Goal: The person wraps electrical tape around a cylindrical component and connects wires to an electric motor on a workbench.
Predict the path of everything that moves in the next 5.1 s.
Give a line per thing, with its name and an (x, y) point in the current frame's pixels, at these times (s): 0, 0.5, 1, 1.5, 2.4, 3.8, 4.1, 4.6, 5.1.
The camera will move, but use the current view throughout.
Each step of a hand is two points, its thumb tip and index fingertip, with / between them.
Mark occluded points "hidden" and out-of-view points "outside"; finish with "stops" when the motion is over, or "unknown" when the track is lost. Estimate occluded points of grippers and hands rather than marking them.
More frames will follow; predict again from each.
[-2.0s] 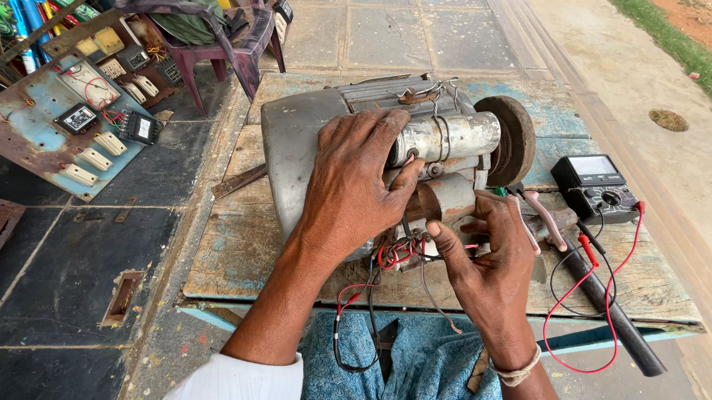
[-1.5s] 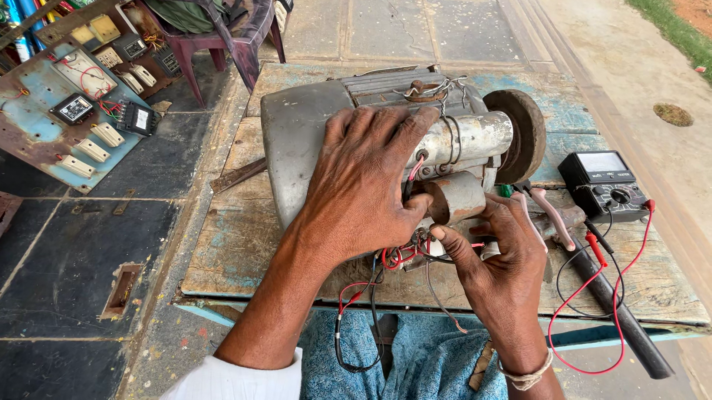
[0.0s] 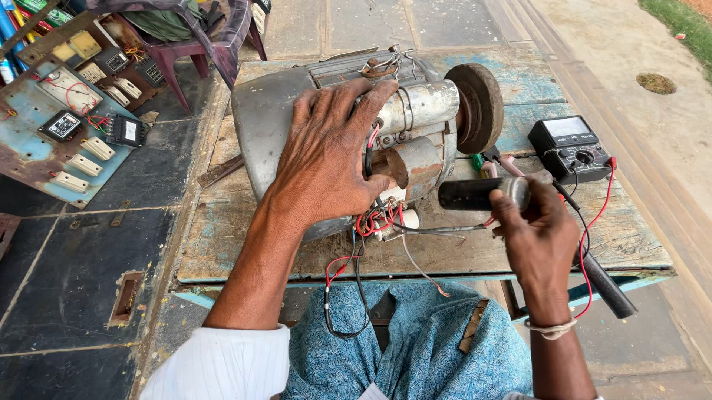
black tape-wrapped cylindrical capacitor: (483, 194) (495, 169) (480, 162) (473, 161) (461, 153) (442, 158) (435, 160) (432, 161) (422, 167)
left hand: (384, 186)/(386, 82) (408, 207)/(390, 83) (387, 172)/(388, 80) (399, 179)/(382, 81) (400, 186)/(381, 83) (409, 194)/(398, 95) (408, 201)/(399, 98) (416, 198)/(399, 91) (400, 191)/(392, 94)
right hand: (497, 198)/(523, 180) (536, 179)/(530, 148) (525, 169)/(505, 144) (516, 163)/(492, 138) (504, 136)/(474, 125) (484, 140)/(462, 124) (465, 144)/(449, 123) (439, 163)/(448, 127) (423, 197)/(418, 139)

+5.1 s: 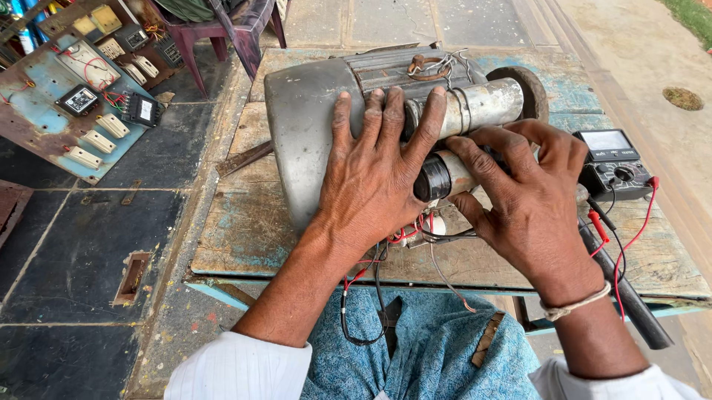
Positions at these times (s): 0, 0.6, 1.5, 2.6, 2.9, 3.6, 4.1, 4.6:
black tape-wrapped cylindrical capacitor: (458, 171) (430, 166) (420, 170) (426, 170) (443, 171) (454, 170) (456, 168) (461, 171)
left hand: (429, 194)/(436, 91) (419, 198)/(416, 83) (412, 202)/(422, 89) (416, 193)/(428, 89) (427, 207)/(438, 97) (431, 204)/(459, 131) (431, 180)/(436, 144) (438, 164)/(433, 150)
right hand: (455, 202)/(457, 141) (435, 187)/(428, 132) (429, 188)/(423, 143) (434, 193)/(428, 143) (450, 199)/(450, 135) (451, 193)/(456, 139) (455, 186)/(457, 137) (456, 186)/(463, 136)

